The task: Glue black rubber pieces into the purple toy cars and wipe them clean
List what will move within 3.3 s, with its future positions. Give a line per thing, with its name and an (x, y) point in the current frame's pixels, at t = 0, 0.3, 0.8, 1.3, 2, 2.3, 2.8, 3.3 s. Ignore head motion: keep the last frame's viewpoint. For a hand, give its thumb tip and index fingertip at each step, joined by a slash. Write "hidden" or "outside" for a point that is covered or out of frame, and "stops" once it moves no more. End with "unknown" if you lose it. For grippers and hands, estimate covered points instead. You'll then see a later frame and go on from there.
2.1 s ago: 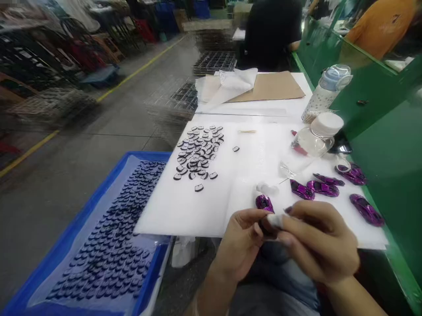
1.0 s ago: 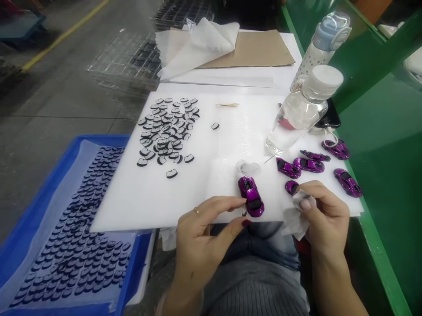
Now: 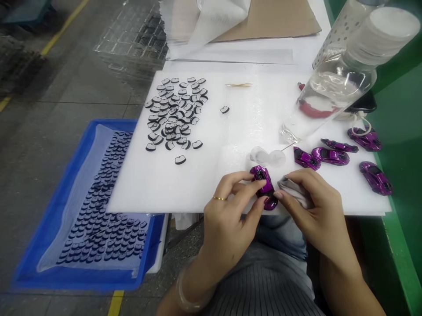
purple toy car: (264, 187) (263, 187) (264, 188) (267, 189) (416, 209) outside stops
purple toy car: (376, 178) (376, 178) (376, 178) (376, 178) (376, 178) (384, 176) (258, 207) (268, 196)
white wiping cloth: (294, 190) (293, 193) (319, 167) (292, 175) stops
glue syringe: (265, 158) (265, 158) (265, 158) (265, 158) (265, 158) (265, 158) (261, 163) (345, 187)
left hand: (261, 192)/(264, 182) (259, 194)/(265, 184) (263, 202)/(264, 184) (266, 208)/(259, 171) (264, 206)/(265, 188) (266, 208)/(266, 185) (259, 216)/(263, 192) (274, 212)/(266, 183)
right hand: (277, 190)/(281, 186) (275, 189)/(280, 187) (298, 170)/(302, 161) (316, 157)/(330, 147) (409, 205)/outside (363, 181)/(384, 168) (261, 172)/(262, 159) outside/(340, 216)

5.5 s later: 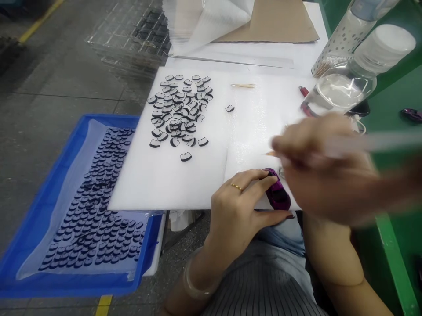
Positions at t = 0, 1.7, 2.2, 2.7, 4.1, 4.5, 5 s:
purple toy car: (276, 190) (272, 189) (272, 189) (272, 189) (272, 189) (269, 186) (266, 189)
white wiping cloth: (303, 176) (303, 176) (303, 176) (325, 201) (324, 199) (299, 197) (297, 195)
glue syringe: (336, 147) (274, 142) stops
black rubber piece: hidden hidden hidden (194, 239) (276, 220) (277, 197) (275, 194)
left hand: (293, 210)/(277, 181) (123, 218)/(115, 218) (135, 213)/(128, 209) (156, 234)/(189, 217) (287, 224)/(280, 207) (279, 200)/(279, 189) (269, 199)/(274, 187)

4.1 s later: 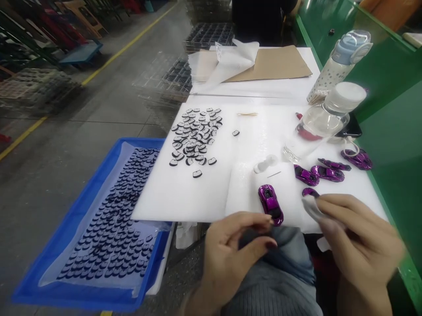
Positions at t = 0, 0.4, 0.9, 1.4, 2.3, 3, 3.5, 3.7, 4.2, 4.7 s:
purple toy car: (270, 205) (270, 202) (269, 204) (270, 203) outside outside outside hidden hidden hidden
purple toy car: hidden hidden hidden hidden outside (270, 223) (274, 212) stops
white wiping cloth: (316, 213) (296, 214) (295, 213) (318, 178) stops
glue syringe: (265, 164) (265, 164) (265, 164) (265, 164) (265, 164) (265, 164) (338, 213) (338, 211) (336, 216) (338, 238)
black rubber piece: (270, 230) (275, 211) (274, 208) (275, 209) hidden hidden hidden hidden hidden hidden
left hand: (279, 234)/(274, 218) (277, 214)/(276, 204) (269, 213)/(272, 202) (273, 215)/(267, 194) (271, 215)/(273, 202) (275, 229)/(273, 206) (286, 227)/(280, 204) (285, 226)/(277, 203) stops
right hand: (317, 218)/(312, 210) (284, 208)/(282, 202) (283, 208)/(283, 204) (297, 184)/(301, 176) outside (258, 174)/(263, 163) (339, 242)/(282, 230) (391, 213)/(324, 239) (352, 231)/(296, 241) (350, 235)/(341, 255)

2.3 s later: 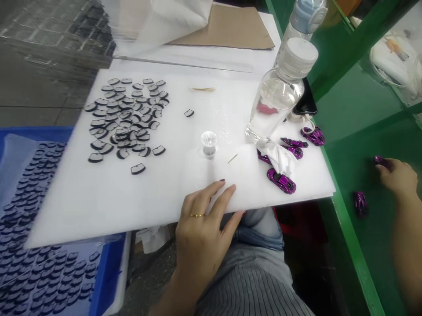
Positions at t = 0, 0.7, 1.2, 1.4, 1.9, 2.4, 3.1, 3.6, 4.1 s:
purple toy car: (383, 163) (230, 213) (235, 200) stops
glue syringe: (209, 143) (209, 143) (297, 192) (297, 189) (296, 194) (294, 221) (276, 166) (268, 142) (268, 142)
thin metal needle: (233, 159) (233, 159) (233, 159) (233, 159) (233, 159) (233, 159) (233, 159) (226, 164) (259, 198)
left hand: (235, 202)/(234, 189) (237, 216)/(232, 194) (248, 213)/(240, 190) (247, 212)/(237, 189) (247, 211)/(237, 189) (248, 212)/(235, 189) (254, 214)/(237, 190) (253, 217)/(230, 193) (251, 214)/(228, 197)
right hand: (373, 155)/(382, 162) (208, 160)/(213, 145) (285, 230)/(236, 221) (337, 184)/(278, 221) (304, 208)/(255, 227) (296, 222)/(294, 233) unknown

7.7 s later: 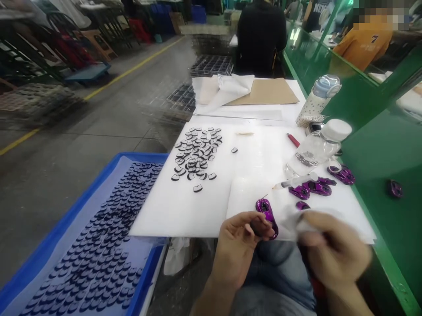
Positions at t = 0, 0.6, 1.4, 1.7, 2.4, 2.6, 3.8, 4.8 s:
purple toy car: (266, 217) (266, 217) (266, 217) (269, 212) (268, 213) (268, 216) hidden (388, 272)
purple toy car: (394, 188) (394, 188) hidden hidden hidden hidden (370, 206) (272, 225)
white wiping cloth: (305, 225) (262, 224) (298, 222) (290, 223) (273, 225) (296, 218) (317, 193) (317, 193)
black rubber piece: (258, 226) (255, 231) (269, 225) (270, 224) (269, 225) (269, 225) hidden hidden
left hand: (259, 223)/(268, 216) (264, 228)/(263, 219) (264, 230)/(269, 221) (271, 227)/(271, 215) (262, 229)/(266, 210) (267, 230)/(266, 213) (272, 234)/(272, 211) (277, 238)/(278, 215)
right hand: (313, 223)/(308, 220) (278, 234)/(270, 237) (285, 219)/(288, 221) (279, 219)/(279, 221) (273, 231)/(269, 228) (296, 214)/(297, 214) (367, 214)/(375, 201) unknown

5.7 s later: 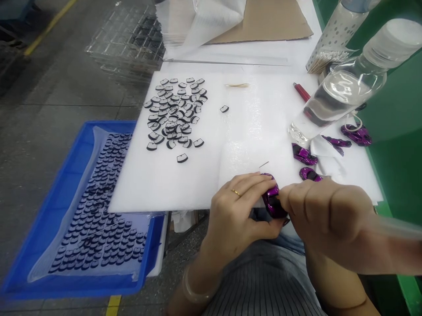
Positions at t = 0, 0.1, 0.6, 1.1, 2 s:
glue syringe: (359, 220) (362, 227) (364, 232) (323, 136) (309, 129)
right hand: (375, 221)/(344, 233) (388, 229)/(354, 240) (314, 207)/(356, 249) (364, 107)/(286, 155) (276, 164)/(269, 166)

